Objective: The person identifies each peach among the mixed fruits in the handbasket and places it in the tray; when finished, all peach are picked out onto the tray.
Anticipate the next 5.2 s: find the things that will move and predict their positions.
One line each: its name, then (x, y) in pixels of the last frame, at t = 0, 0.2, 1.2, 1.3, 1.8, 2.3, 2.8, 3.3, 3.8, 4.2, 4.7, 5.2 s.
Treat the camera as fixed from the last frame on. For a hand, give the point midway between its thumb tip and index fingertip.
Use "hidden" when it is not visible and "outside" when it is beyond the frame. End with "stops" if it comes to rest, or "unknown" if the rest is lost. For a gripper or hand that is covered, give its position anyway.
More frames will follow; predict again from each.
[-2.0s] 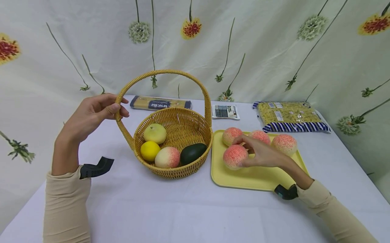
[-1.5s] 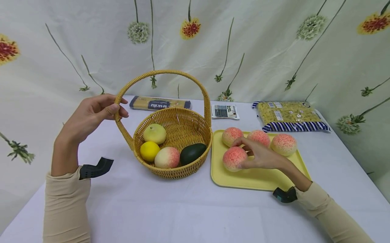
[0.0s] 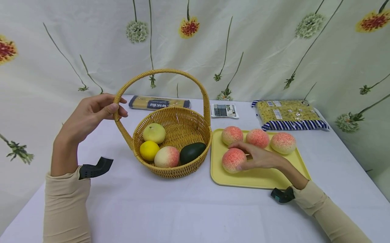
right hand: (225, 158) (224, 157) (225, 156) (226, 154) (229, 144) (212, 135) (193, 134) (180, 136) (170, 135) (163, 139) (159, 142) (157, 145)

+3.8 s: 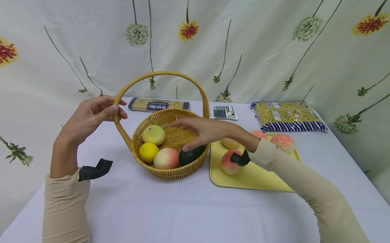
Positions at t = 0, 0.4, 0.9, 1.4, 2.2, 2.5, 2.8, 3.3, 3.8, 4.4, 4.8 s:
pink and cream peach: (166, 159) (166, 159) (166, 159) (166, 159) (166, 160) (166, 160) (166, 160) (169, 158) (169, 153) (171, 150) (173, 146)
right hand: (170, 137) (163, 140) (159, 144) (157, 147) (156, 158) (156, 158) (156, 158) (157, 156) (157, 152) (159, 147) (161, 145)

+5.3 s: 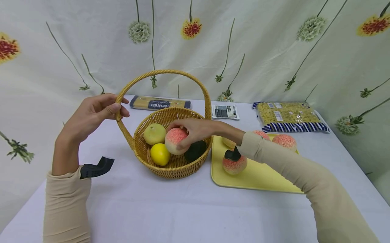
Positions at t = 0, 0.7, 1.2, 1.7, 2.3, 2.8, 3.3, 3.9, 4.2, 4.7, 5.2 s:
pink and cream peach: (177, 141) (184, 142) (191, 140) (205, 140) (216, 139) (227, 138) (239, 141) (249, 145) (253, 147) (257, 150) (260, 154)
right hand: (165, 139) (171, 140) (180, 137) (194, 136) (205, 137) (217, 134) (230, 137) (239, 142) (243, 144) (247, 147) (251, 149)

